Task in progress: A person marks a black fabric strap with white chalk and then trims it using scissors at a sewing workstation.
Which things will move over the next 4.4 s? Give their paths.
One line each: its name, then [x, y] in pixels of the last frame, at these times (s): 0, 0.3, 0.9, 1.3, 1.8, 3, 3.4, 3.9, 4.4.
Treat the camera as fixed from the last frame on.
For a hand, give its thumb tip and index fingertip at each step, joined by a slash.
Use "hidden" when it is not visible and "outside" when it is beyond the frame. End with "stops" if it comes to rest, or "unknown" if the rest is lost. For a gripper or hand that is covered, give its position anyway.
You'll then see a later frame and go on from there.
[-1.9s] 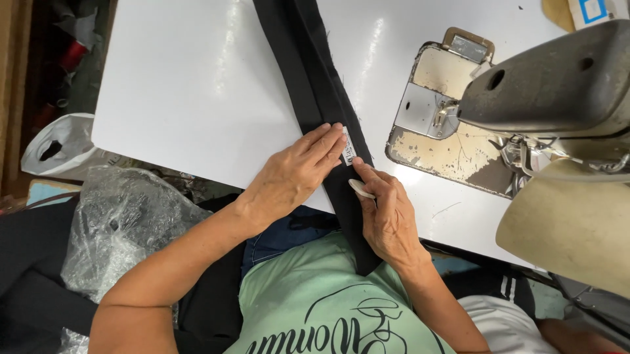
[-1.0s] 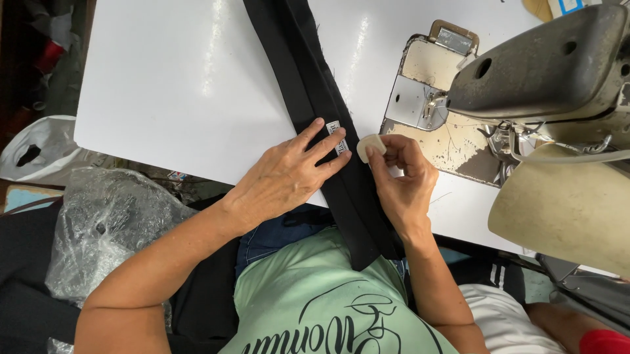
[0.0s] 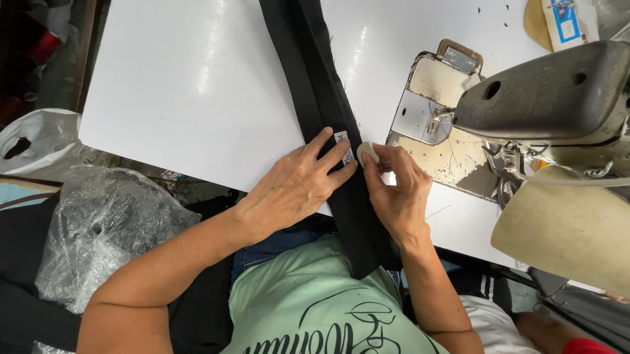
black fabric strap with white label: [333, 126] [333, 125] [353, 160] [354, 162] [358, 161] [359, 168] [358, 166] [357, 165] [371, 189]
white tailor's chalk: [367, 153] [363, 140] [382, 192] [376, 196] [375, 196] [384, 162] [382, 166] [379, 161] [395, 195]
left hand: [325, 175]/[351, 165] [327, 176]/[350, 166] [343, 185]/[359, 176] [344, 178]/[350, 150] [357, 162]/[358, 152] [345, 174]/[358, 167] [345, 176]/[356, 167] [351, 174]/[355, 169] [368, 198]/[377, 193]
right hand: [367, 156]/[373, 150] [362, 143]/[367, 134] [381, 195]/[388, 192] [370, 197]/[378, 196] [369, 196]/[377, 195] [383, 162]/[396, 158] [380, 167]/[389, 161] [379, 163]/[385, 157] [394, 198]/[399, 196]

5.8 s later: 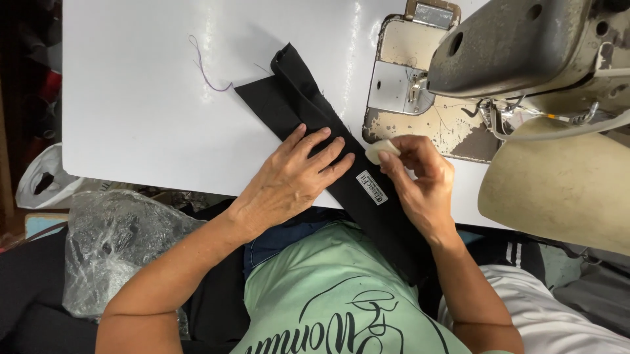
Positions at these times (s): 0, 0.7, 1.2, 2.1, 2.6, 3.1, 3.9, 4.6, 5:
black fabric strap with white label: [354, 172] [352, 173] [352, 173] [346, 168] [345, 152] [345, 146] [346, 157] stops
white tailor's chalk: [382, 151] [358, 141] [356, 138] [358, 158] [351, 163] [353, 161] [360, 141] [349, 120] [330, 97]
left hand: [325, 167]/[351, 155] [323, 169]/[348, 158] [324, 170]/[347, 158] [325, 152]/[342, 138] [311, 133]/[332, 126] [304, 105]/[311, 108] [310, 137]/[335, 130] [309, 146]/[334, 132] [309, 147]/[334, 132]
right hand: [380, 157]/[390, 148] [361, 148]/[362, 138] [358, 144]/[358, 135] [357, 160]/[361, 157] [353, 163]/[352, 157] [355, 160]/[353, 156] [357, 147]/[360, 138] [352, 125]/[352, 113] [332, 103]/[329, 93]

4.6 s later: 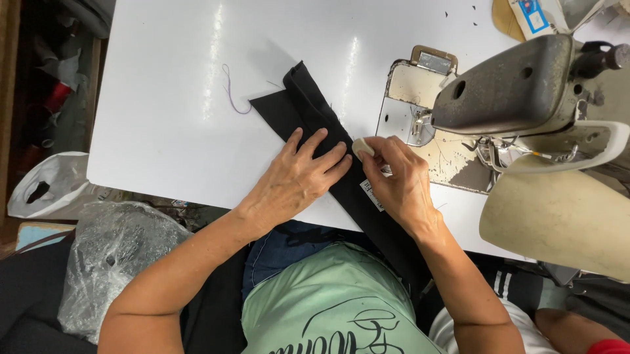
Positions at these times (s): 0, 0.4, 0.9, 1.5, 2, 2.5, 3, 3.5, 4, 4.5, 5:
black fabric strap with white label: [356, 180] [356, 180] [357, 199] [351, 191] [350, 190] [351, 193] [360, 194] [361, 194] [360, 192] [359, 191] [362, 201]
white tailor's chalk: [362, 148] [346, 128] [363, 175] [356, 183] [357, 184] [356, 186] [370, 145] [356, 145] [332, 123] [327, 119] [351, 152]
left hand: [323, 170]/[348, 159] [322, 171]/[347, 159] [334, 182]/[350, 174] [312, 163]/[322, 136] [323, 165]/[318, 138] [338, 197]/[340, 150] [345, 202]/[341, 158] [348, 200]/[345, 154] [349, 199]/[342, 156] [349, 198]/[338, 159] [354, 206]/[348, 166]
right hand: [364, 153]/[365, 143] [348, 133]/[346, 124] [364, 177]/[369, 172] [354, 185]/[358, 184] [353, 186]/[357, 184] [353, 187]/[356, 186] [371, 148]/[379, 140] [358, 149]/[358, 138] [330, 126]/[328, 115] [327, 121]/[323, 111] [355, 151]/[353, 147]

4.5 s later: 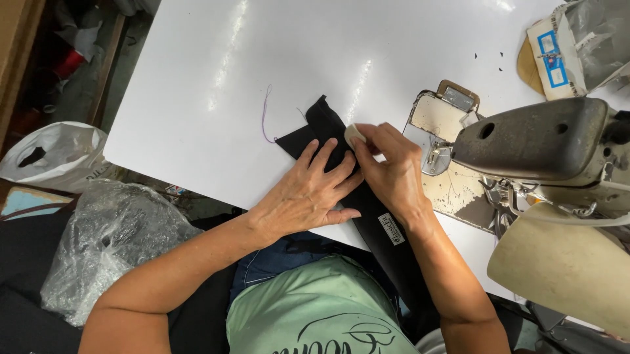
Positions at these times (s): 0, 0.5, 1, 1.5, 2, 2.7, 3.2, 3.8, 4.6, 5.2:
black fabric strap with white label: [373, 210] [376, 221] [373, 220] [370, 216] [371, 218] [370, 220] [371, 220] [370, 221] [379, 222] [379, 222]
white tailor's chalk: [354, 136] [374, 172] [367, 180] [363, 182] [364, 184] [362, 187] [363, 187] [362, 187] [365, 146] [345, 126]
left hand: [363, 216]/[356, 175] [366, 225]/[365, 185] [335, 192]/[336, 152] [344, 198]/[333, 150] [347, 204]/[339, 144] [335, 212]/[338, 146] [339, 216]/[342, 146] [344, 218]/[350, 152] [347, 211]/[354, 157] [349, 210]/[352, 156]
right hand: [353, 138]/[352, 128] [378, 172]/[376, 168] [369, 182]/[368, 174] [364, 185]/[363, 181] [364, 185]/[364, 182] [361, 188]/[362, 182] [361, 188]/[362, 184] [362, 187]/[361, 183] [367, 146]/[367, 141] [348, 128]/[346, 121]

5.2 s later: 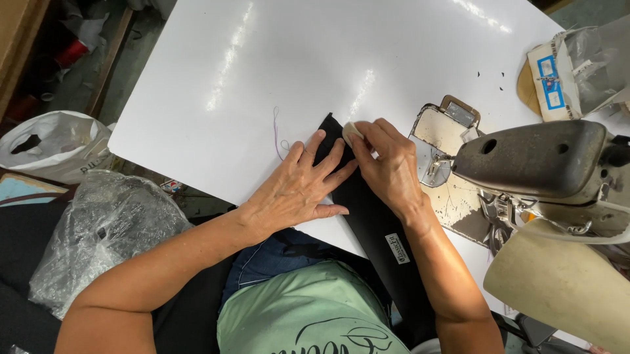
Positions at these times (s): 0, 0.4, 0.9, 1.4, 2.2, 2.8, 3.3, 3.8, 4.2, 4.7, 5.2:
white tailor's chalk: [351, 133] [349, 130] [376, 169] [368, 180] [368, 178] [368, 137] [351, 133] [342, 123] [347, 128] [333, 110] [326, 109]
left hand: [351, 216]/[357, 163] [351, 215]/[357, 163] [352, 216]/[357, 162] [354, 212]/[338, 147] [348, 207]/[332, 143] [345, 205]/[336, 142] stops
right hand: [354, 135]/[353, 128] [350, 133]/[349, 126] [377, 170]/[377, 165] [369, 181]/[368, 177] [368, 179]/[367, 175] [369, 137]/[372, 132] [350, 141]/[354, 128] [343, 130]/[343, 118] [347, 135]/[348, 120] [333, 115]/[336, 106] [328, 116]/[328, 106]

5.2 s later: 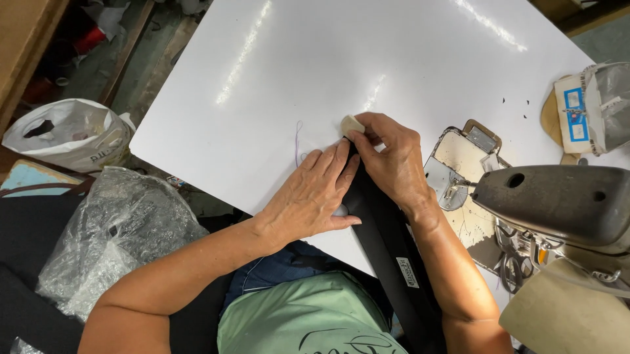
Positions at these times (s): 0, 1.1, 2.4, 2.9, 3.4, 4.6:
black fabric strap with white label: [389, 251] [396, 253] [338, 164] [345, 81] [352, 98] [355, 104]
white tailor's chalk: [351, 126] [380, 163] [406, 250] [464, 244] [459, 237] [462, 237]
left hand: [360, 220]/[356, 158] [362, 221]/[360, 160] [328, 202]/[327, 177] [337, 93]/[342, 63] [364, 200]/[382, 201] [375, 203]/[377, 206]
right hand: [353, 133]/[354, 123] [387, 172]/[389, 162] [409, 259]/[414, 258] [470, 254]/[481, 241] [468, 243]/[473, 233] [504, 308]/[527, 287]

